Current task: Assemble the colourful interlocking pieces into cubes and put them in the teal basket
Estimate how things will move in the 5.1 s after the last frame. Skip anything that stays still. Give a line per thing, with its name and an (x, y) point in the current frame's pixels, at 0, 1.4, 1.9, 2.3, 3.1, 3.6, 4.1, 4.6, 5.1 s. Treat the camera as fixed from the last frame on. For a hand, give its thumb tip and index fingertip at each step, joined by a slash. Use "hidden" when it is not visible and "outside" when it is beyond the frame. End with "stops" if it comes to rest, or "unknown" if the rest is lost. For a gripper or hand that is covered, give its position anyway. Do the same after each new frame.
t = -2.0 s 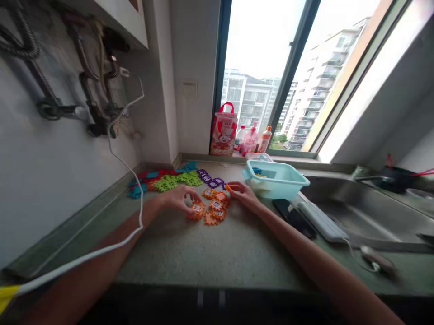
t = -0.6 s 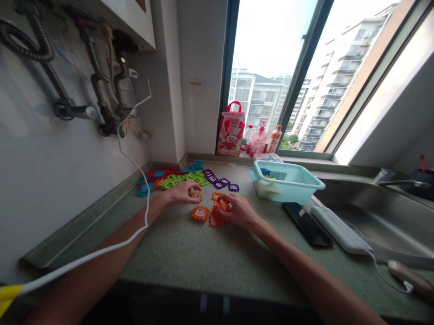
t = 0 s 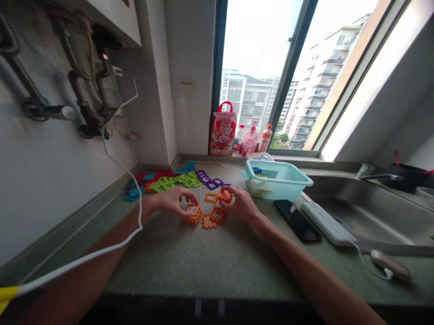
stack of orange interlocking pieces: (212, 208) (200, 198) stops
left hand: (188, 215)/(196, 206) (198, 212)/(201, 186) (190, 212)/(180, 210) (184, 212)/(183, 195) (197, 197)/(196, 185) (196, 213)/(200, 186) (200, 212)/(202, 191) stops
right hand: (222, 201)/(221, 191) (200, 207)/(194, 193) (209, 210)/(210, 203) (209, 207)/(211, 204) (221, 197)/(220, 196) (233, 207)/(219, 202) (223, 198)/(220, 192) (207, 197)/(205, 193) (223, 209)/(219, 203)

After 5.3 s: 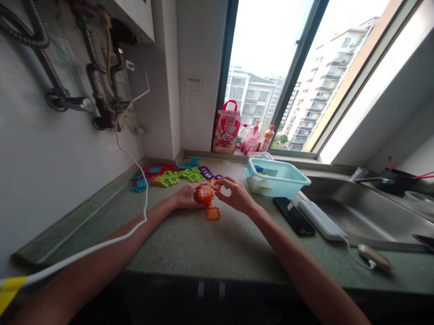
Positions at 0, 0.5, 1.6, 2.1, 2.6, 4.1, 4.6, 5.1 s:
small bunch of orange interlocking pieces: hidden hidden hidden hidden hidden (154, 180) (156, 184) (161, 186)
left hand: (206, 207)/(210, 185) (206, 208)/(209, 184) (208, 209)/(213, 187) (198, 213)/(207, 185) (163, 170)/(166, 167) (147, 172)/(155, 169) (163, 186)/(160, 180) (169, 190)/(166, 181)
right hand: (217, 192)/(214, 185) (214, 197)/(213, 199) (213, 194)/(211, 187) (208, 205)/(201, 181) (208, 209)/(196, 198) unknown

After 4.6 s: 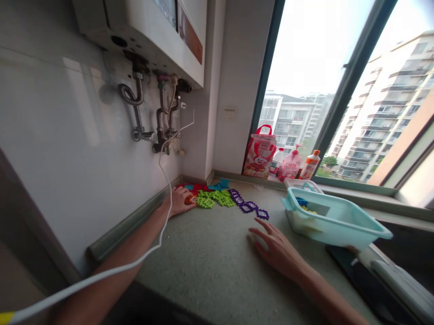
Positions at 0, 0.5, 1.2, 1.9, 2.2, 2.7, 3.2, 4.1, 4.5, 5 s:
small bunch of orange interlocking pieces: (189, 200) (192, 204) (236, 235) (239, 244) (240, 245) (241, 241) (246, 237) (247, 241) (248, 242) (328, 185)
left hand: (195, 204)/(193, 197) (200, 209)/(197, 199) (239, 254)/(246, 233) (227, 220)/(231, 217) (233, 225)/(244, 222) (237, 228)/(243, 227) (234, 248)/(232, 235) (244, 250)/(249, 220) (235, 227)/(235, 206) (233, 214)/(232, 206)
right hand: (258, 241)/(249, 230) (256, 245)/(247, 235) (258, 246)/(250, 226) (256, 249)/(247, 242) (254, 260)/(249, 251) (261, 243)/(250, 229) (258, 243)/(255, 233) (248, 251)/(246, 241) (252, 253)/(246, 240) (322, 192)/(325, 187)

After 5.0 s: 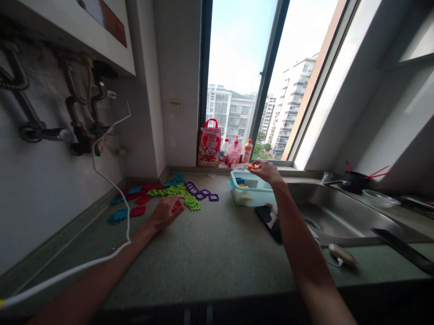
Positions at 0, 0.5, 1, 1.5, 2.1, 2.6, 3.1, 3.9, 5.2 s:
bunch of green interlocking pieces: (178, 193) (178, 193) (178, 193) (178, 193) (178, 196) (182, 197) (186, 198) (183, 204) (183, 211)
left hand: (185, 207)/(185, 200) (186, 208)/(186, 202) (188, 215)/(186, 200) (179, 212)/(178, 198) (167, 201)/(164, 193) (173, 201)/(168, 195) (179, 191)/(184, 188) (156, 202)/(157, 201) (190, 213)/(192, 201)

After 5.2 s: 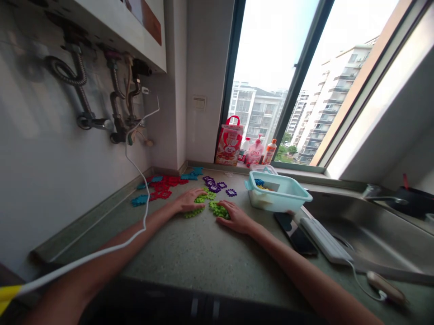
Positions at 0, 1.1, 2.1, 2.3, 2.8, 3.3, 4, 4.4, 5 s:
small stack of green interlocking pieces: (219, 209) (231, 222) stops
bunch of green interlocking pieces: (198, 204) (201, 220) (200, 216) stops
left hand: (204, 206)/(207, 195) (213, 212)/(218, 206) (195, 198)/(200, 201) (191, 200)/(194, 200) (191, 208)/(190, 201) (196, 216)/(195, 207) (192, 204)/(193, 199) (189, 202)/(190, 195) (195, 210)/(203, 204)
right hand: (217, 220)/(216, 206) (229, 208)/(233, 204) (224, 206)/(225, 199) (232, 212)/(229, 204) (230, 222)/(229, 215) (230, 222)/(228, 214) (234, 216)/(231, 208) stops

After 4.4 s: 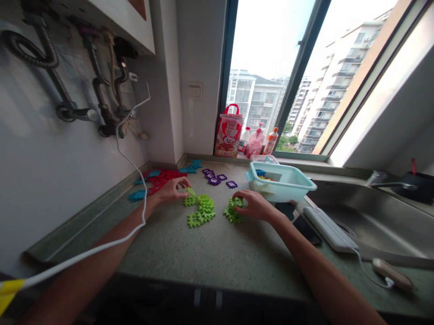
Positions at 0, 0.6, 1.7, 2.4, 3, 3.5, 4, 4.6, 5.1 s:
small stack of green interlocking pieces: (234, 210) (233, 211) (234, 210) (232, 211) (231, 207) (236, 209) (234, 208) (251, 177) (276, 177)
bunch of green interlocking pieces: (200, 209) (201, 210) (200, 210) (201, 209) (200, 212) (203, 213) (200, 214) (205, 202) (207, 201)
left hand: (188, 195)/(189, 189) (195, 203)/(202, 196) (192, 203)/(192, 192) (191, 205)/(189, 196) (188, 206)/(188, 198) (195, 228)/(200, 214) (189, 232)/(193, 215) (194, 207)/(200, 195) (196, 207)/(203, 193)
right hand: (235, 208)/(233, 200) (233, 209)/(231, 200) (235, 207)/(233, 199) (231, 215)/(234, 208) (230, 212)/(231, 204) (238, 216)/(234, 208) (235, 216)/(232, 205) (250, 183)/(251, 174) (276, 182)/(281, 179)

